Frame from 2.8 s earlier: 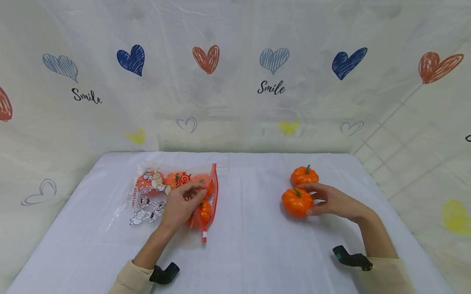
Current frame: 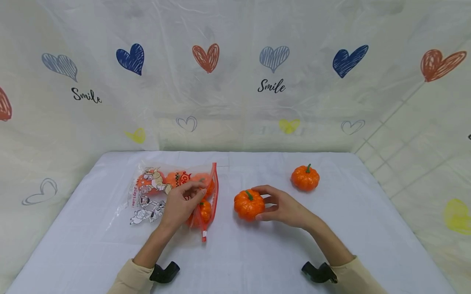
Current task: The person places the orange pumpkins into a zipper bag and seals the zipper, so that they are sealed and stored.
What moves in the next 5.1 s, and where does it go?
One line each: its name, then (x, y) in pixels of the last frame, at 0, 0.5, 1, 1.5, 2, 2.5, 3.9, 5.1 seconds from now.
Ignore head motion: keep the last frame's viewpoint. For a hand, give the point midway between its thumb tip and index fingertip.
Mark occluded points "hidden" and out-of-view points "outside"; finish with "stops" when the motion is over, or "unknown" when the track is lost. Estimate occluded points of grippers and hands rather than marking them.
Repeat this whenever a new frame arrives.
small orange pumpkin: (249, 205) (242, 205) (235, 208) (229, 209) (225, 209) (222, 210) (215, 209) (210, 209)
right hand: (259, 204) (254, 204) (246, 207) (239, 207) (237, 208) (234, 208) (225, 208) (220, 208)

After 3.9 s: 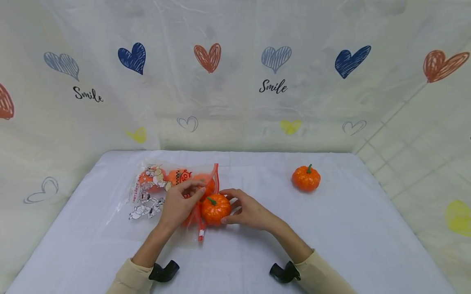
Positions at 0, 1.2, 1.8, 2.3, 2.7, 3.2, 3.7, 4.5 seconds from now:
small orange pumpkin: (216, 209) (211, 209) (209, 210) (208, 209) (207, 209) (205, 210) (203, 211) (201, 212)
right hand: (226, 208) (221, 208) (219, 208) (220, 208) (219, 208) (217, 210) (215, 210) (235, 197)

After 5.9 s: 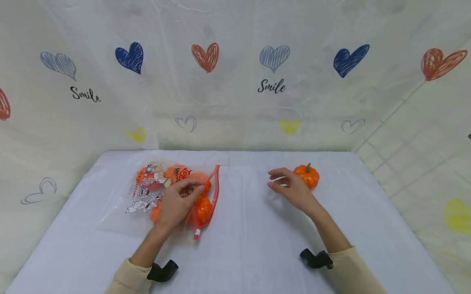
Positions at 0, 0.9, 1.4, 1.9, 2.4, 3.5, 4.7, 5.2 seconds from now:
right hand: (275, 180) (293, 173) (302, 171) (314, 168) (325, 169) (321, 176) (313, 176) (312, 176)

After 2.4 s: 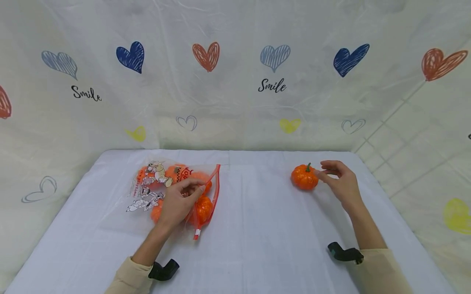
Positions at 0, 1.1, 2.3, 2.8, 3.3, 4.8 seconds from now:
small orange pumpkin: (305, 177) (304, 177) (303, 177) (302, 179) (300, 179) (280, 182)
right hand: (325, 168) (321, 175) (313, 175) (312, 175) (310, 177) (291, 181)

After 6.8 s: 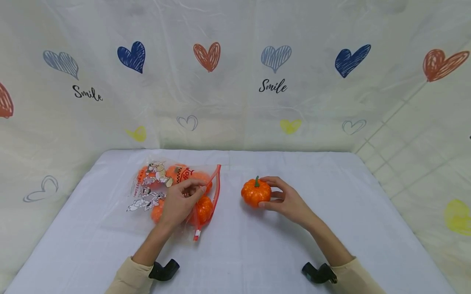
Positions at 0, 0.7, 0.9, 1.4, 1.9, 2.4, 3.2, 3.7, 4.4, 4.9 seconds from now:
small orange pumpkin: (256, 193) (245, 198) (242, 199) (234, 204) (229, 207) (225, 210) (219, 212) (216, 212) (212, 212) (210, 211)
right hand: (266, 193) (256, 198) (253, 200) (245, 204) (240, 207) (236, 209) (230, 211) (228, 211) (224, 210) (221, 209)

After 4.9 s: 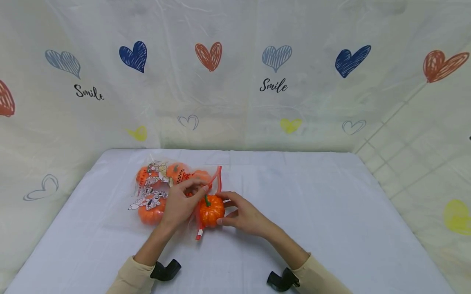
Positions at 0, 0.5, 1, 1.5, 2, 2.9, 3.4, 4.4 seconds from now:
small orange pumpkin: (210, 211) (209, 209) (207, 209) (205, 210) (202, 209) (200, 209) (198, 208) (194, 206)
right hand: (221, 209) (221, 208) (220, 208) (218, 209) (215, 206) (213, 208) stops

